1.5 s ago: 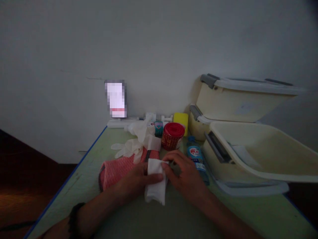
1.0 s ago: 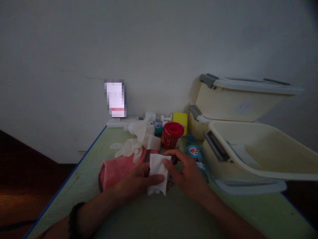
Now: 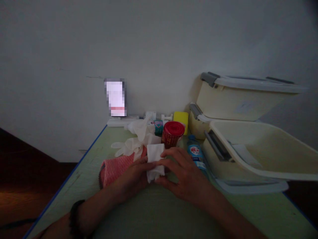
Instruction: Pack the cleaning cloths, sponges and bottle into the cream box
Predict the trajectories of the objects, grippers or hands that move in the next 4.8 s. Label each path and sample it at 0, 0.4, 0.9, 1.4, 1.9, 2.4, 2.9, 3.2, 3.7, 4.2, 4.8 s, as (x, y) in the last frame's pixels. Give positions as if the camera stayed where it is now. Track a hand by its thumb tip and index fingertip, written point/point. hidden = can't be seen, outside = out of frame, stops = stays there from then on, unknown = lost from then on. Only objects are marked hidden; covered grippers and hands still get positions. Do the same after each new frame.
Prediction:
folded white cloth: (156, 159) (157, 163) (156, 159) (159, 165) (158, 167) (160, 167) (166, 173) (167, 170) (171, 164) (209, 146) (300, 120)
left hand: (159, 165)/(164, 158) (156, 161)/(163, 158) (157, 159)/(161, 159) (157, 168)/(162, 159) (158, 163)/(163, 161) (161, 165)/(164, 161) (169, 188)/(171, 176) (166, 184)/(170, 182) (164, 175)/(167, 172) (204, 163)/(197, 164) (265, 138)/(253, 137)
right hand: (159, 177)/(157, 162) (163, 168)/(159, 163) (156, 179)/(151, 172) (170, 161)/(163, 151) (171, 161)/(165, 154) (175, 158)/(170, 156) (169, 158)/(169, 153) (172, 154)/(173, 153) (169, 158)/(170, 153) (218, 145)/(211, 133) (313, 112)/(300, 111)

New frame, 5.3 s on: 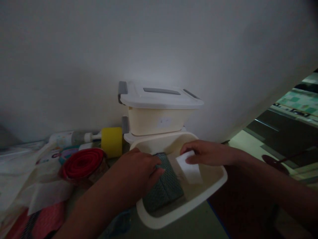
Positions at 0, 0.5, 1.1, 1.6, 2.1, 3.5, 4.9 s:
folded white cloth: (190, 167) (181, 166) (180, 172) (182, 181) hidden (180, 176) (180, 176)
left hand: (163, 171)/(161, 175) (164, 172)/(160, 173) (163, 171)/(157, 177) (163, 172)/(157, 177) (136, 171)/(138, 168) (34, 216)/(47, 196) outside/(45, 231)
right hand: (188, 162)/(180, 160) (186, 168)/(177, 166) (186, 185)/(181, 175) (185, 176)/(184, 181) (166, 169)/(167, 171) (76, 219)/(76, 220) (73, 226)/(78, 227)

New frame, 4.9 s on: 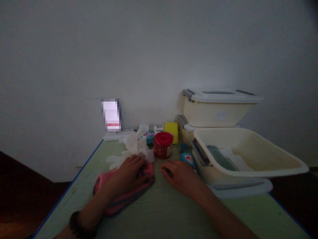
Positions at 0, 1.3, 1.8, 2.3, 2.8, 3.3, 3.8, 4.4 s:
blue-labelled bottle: (187, 158) (171, 166) (161, 158) (144, 171) (139, 173) (144, 182) (147, 194) (160, 167)
left hand: (151, 176)/(146, 171) (147, 168)/(148, 168) (143, 162)/(146, 155) (134, 151)/(136, 155) (123, 144)/(122, 152) (126, 146)/(128, 160) (125, 156)/(127, 168) (150, 167)/(150, 166)
right hand: (163, 170)/(163, 174) (168, 163)/(172, 146) (159, 174)/(174, 146) (145, 186)/(149, 165) (149, 186)/(149, 164) (146, 204)/(145, 180) (151, 213)/(141, 194) (163, 173)/(164, 161)

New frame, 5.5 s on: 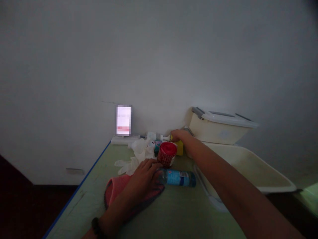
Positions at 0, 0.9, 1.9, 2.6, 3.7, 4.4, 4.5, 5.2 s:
large yellow-green sponge: hidden (168, 166) (169, 170) (167, 174) (244, 154) (246, 162) (238, 163) (222, 177)
open cream box: (243, 171) (243, 171) (243, 171) (243, 171) (244, 174) (237, 200) (232, 201) (231, 202)
left hand: (159, 173)/(163, 169) (159, 167)/(154, 151) (162, 178)/(158, 166) (163, 182)/(157, 157) (217, 158)/(211, 156) (191, 172)/(182, 157) (188, 172)/(178, 157) (192, 174)/(181, 163)

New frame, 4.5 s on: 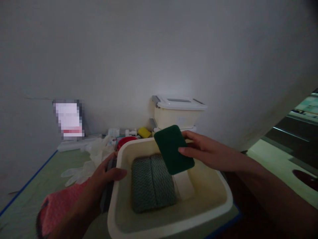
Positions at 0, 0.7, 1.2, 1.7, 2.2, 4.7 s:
large yellow-green sponge: (174, 149) (165, 165) (145, 182) (145, 186) (172, 154) (172, 154)
open cream box: (168, 187) (164, 190) (167, 189) (169, 194) (186, 170) (191, 153)
left hand: (129, 169)/(128, 153) (131, 171)/(128, 160) (130, 173)/(128, 162) (130, 174)/(127, 163) (149, 153)/(145, 147) (110, 142)/(109, 148)
right hand: (180, 150)/(172, 143) (172, 162)/(158, 153) (151, 176)/(151, 180) (145, 179)/(155, 183) (174, 154)/(184, 161) unknown

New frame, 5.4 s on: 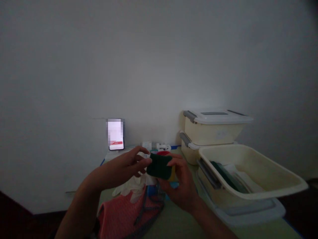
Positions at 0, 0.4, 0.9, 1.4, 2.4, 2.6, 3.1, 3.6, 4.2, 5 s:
small yellow-green sponge: (160, 167) (163, 172) (162, 174) (159, 175) (160, 172) (161, 167) (156, 172) (159, 173) (207, 156) (249, 153)
left hand: (150, 164)/(153, 159) (155, 167)/(157, 162) (158, 172)/(161, 160) (157, 185)/(160, 160) (156, 177)/(157, 164) (157, 179)/(159, 157) (156, 173)/(150, 166) (159, 176)/(160, 160) (191, 153)/(188, 150) (216, 171)/(212, 163)
right hand: (161, 179)/(168, 166) (166, 179)/(168, 166) (163, 172)/(169, 176) (166, 171)/(167, 169) (161, 181)/(166, 163) (163, 179)/(168, 159) (165, 172)/(167, 164) (162, 176)/(164, 159) (208, 152)/(204, 137) (244, 148)/(238, 138)

